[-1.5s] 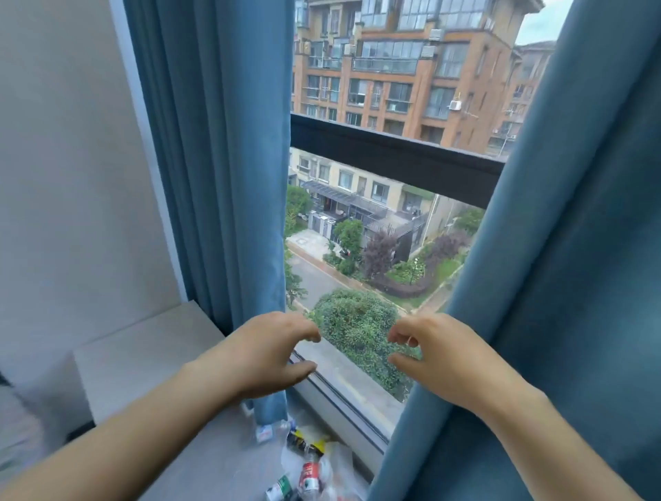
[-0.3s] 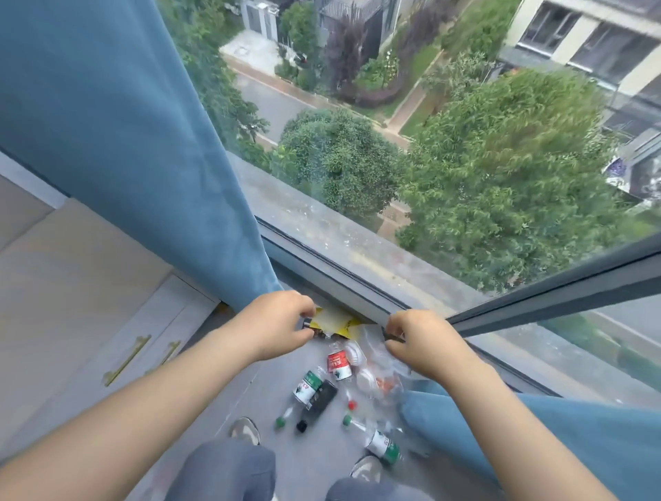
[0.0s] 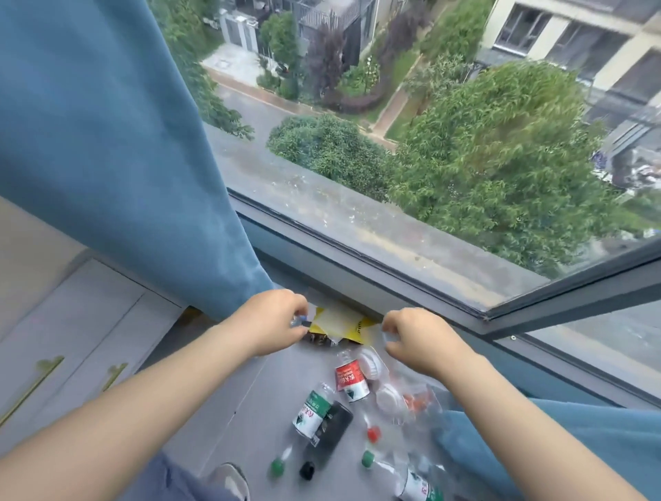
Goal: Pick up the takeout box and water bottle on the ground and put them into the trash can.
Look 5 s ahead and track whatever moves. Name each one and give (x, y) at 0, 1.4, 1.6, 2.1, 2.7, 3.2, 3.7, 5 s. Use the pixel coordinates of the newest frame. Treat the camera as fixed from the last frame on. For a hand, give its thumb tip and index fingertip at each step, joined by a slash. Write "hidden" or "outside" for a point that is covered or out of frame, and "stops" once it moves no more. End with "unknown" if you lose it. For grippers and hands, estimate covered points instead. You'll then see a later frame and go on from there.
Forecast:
white takeout tray with yellow wrapper: (377, 377) (377, 377) (371, 377) (367, 374) (352, 362) (348, 355) (346, 346) (349, 345)
clear water bottle with blue cap: (302, 320) (302, 320) (302, 320) (302, 320) (302, 320) (302, 320) (270, 348) (282, 347)
left hand: (308, 319)/(308, 308) (322, 346)/(322, 339) (321, 348)/(321, 341) (310, 353)/(310, 352) (294, 342)/(298, 335) (287, 337)/(289, 327) (287, 337)/(290, 325) (291, 358)/(274, 327)
right hand: (390, 330)/(383, 323) (386, 358)/(401, 334) (373, 367)/(388, 331) (370, 380)/(374, 349) (356, 361)/(344, 332) (348, 358)/(329, 318) (354, 338)/(338, 333) (354, 339)/(348, 333)

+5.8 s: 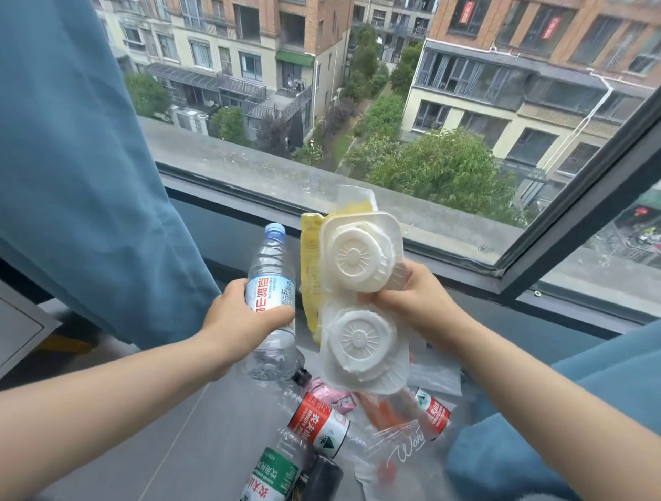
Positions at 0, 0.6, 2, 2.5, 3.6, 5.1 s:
white takeout tray with yellow wrapper: (359, 300) outside hidden hidden hidden hidden
clear water bottle with blue cap: (271, 305) (279, 175) hidden hidden hidden hidden
left hand: (295, 309)/(270, 289) (313, 159)/(283, 142) unknown
right hand: (363, 302)/(357, 282) (412, 160)/(387, 173) unknown

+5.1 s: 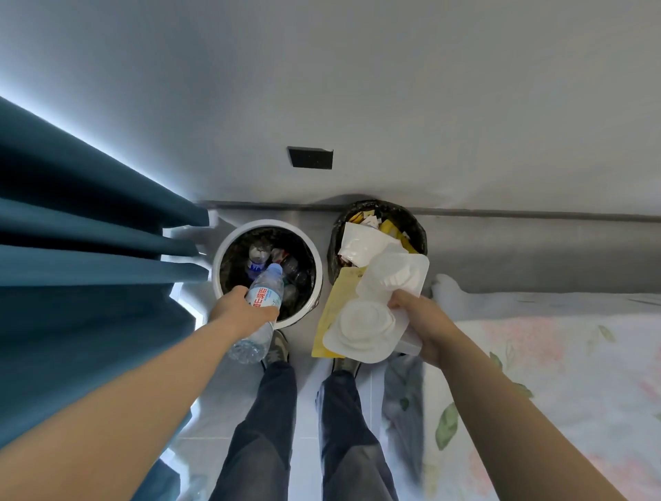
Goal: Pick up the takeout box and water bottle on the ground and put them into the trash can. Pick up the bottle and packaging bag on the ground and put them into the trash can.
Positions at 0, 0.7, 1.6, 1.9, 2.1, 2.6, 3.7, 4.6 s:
white takeout tray with yellow wrapper: (376, 305) (352, 241) (361, 235) (367, 235) (372, 236) (372, 236) (372, 236) hidden
clear water bottle with blue cap: (260, 310) (277, 281) (274, 260) (274, 260) (274, 260) (274, 260) hidden hidden
left hand: (277, 310)/(255, 299) (283, 290)/(263, 276) (313, 269)/(305, 259) (314, 265)/(305, 255) (316, 261)/(307, 251) (314, 271)/(305, 253) unknown
right hand: (387, 303)/(378, 297) (383, 259)/(381, 255) (373, 262)/(370, 263) (387, 255)/(395, 264) (394, 259)/(403, 262) (381, 268)/(388, 244) unknown

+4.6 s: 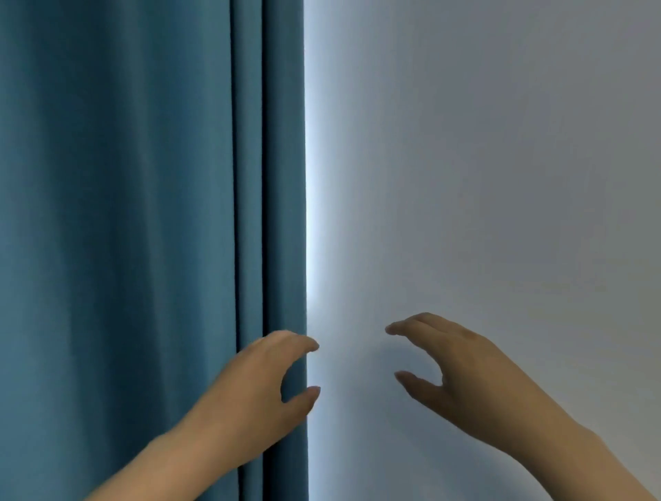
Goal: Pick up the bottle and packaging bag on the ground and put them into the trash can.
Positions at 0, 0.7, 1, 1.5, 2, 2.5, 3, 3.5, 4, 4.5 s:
left hand: (327, 378)/(332, 331) outside unknown
right hand: (388, 369)/(374, 322) outside unknown

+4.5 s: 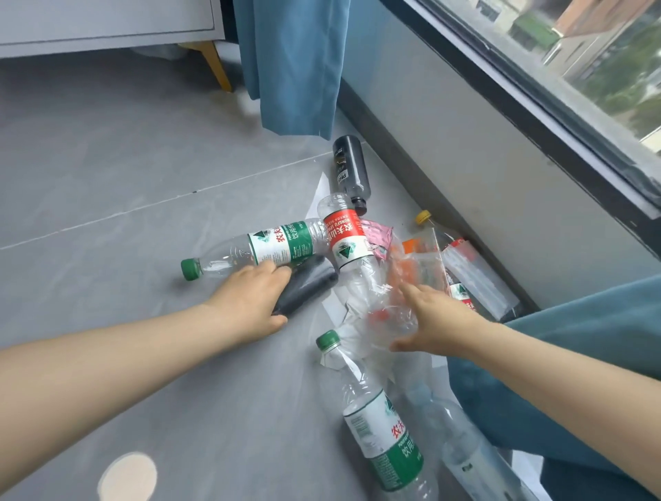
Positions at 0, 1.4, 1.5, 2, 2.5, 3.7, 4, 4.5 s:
black plastic bottle: (296, 289) (292, 310) (292, 310) (293, 310) (294, 308) (297, 306) (299, 300) (303, 302)
clear printed packaging bag with orange patch: (408, 289) (379, 295) (378, 296) (375, 308) (377, 313) (387, 315) (384, 313) (385, 306)
left hand: (292, 311)/(288, 274) (281, 334)/(269, 306) (282, 334)/(271, 303) (284, 334)/(271, 301) (284, 333)/(271, 300) (283, 334)/(271, 299) (285, 330)/(274, 295) (287, 328)/(276, 293)
right hand: (385, 344)/(395, 274) (341, 350)/(376, 275) (343, 351)/(372, 280) (358, 331)/(365, 289) (356, 327)/(367, 291) (362, 327)/(367, 234) (363, 323)/(353, 240) (386, 304)/(388, 238)

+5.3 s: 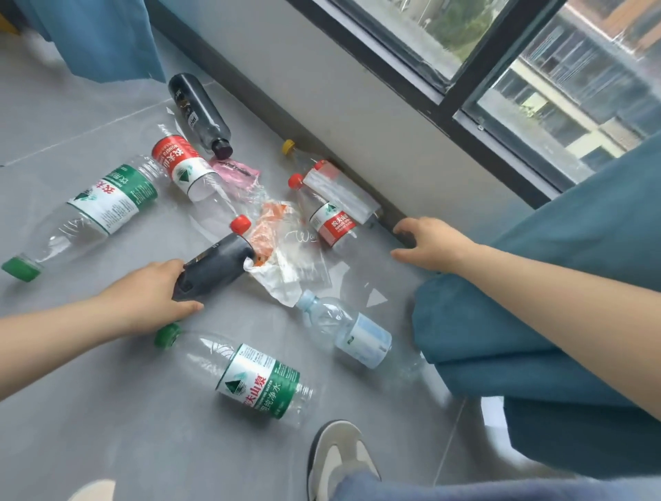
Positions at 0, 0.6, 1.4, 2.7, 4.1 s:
black plastic bottle: (210, 270) (212, 259) (179, 253) (168, 251) (173, 248)
translucent zip bag with red strip: (343, 192) (328, 190) (273, 272) (263, 271) (263, 271)
small pink wrapper: (237, 177) (237, 177) (237, 177) (245, 175) (266, 237)
left hand: (203, 303)/(185, 283) (208, 287)/(192, 265) (177, 284)/(156, 263) (170, 283)/(148, 258) (174, 279)/(146, 261)
right hand: (395, 251)/(396, 231) (333, 209)/(341, 189) (271, 204)/(270, 199) (258, 149)/(271, 150) (272, 194)/(285, 201)

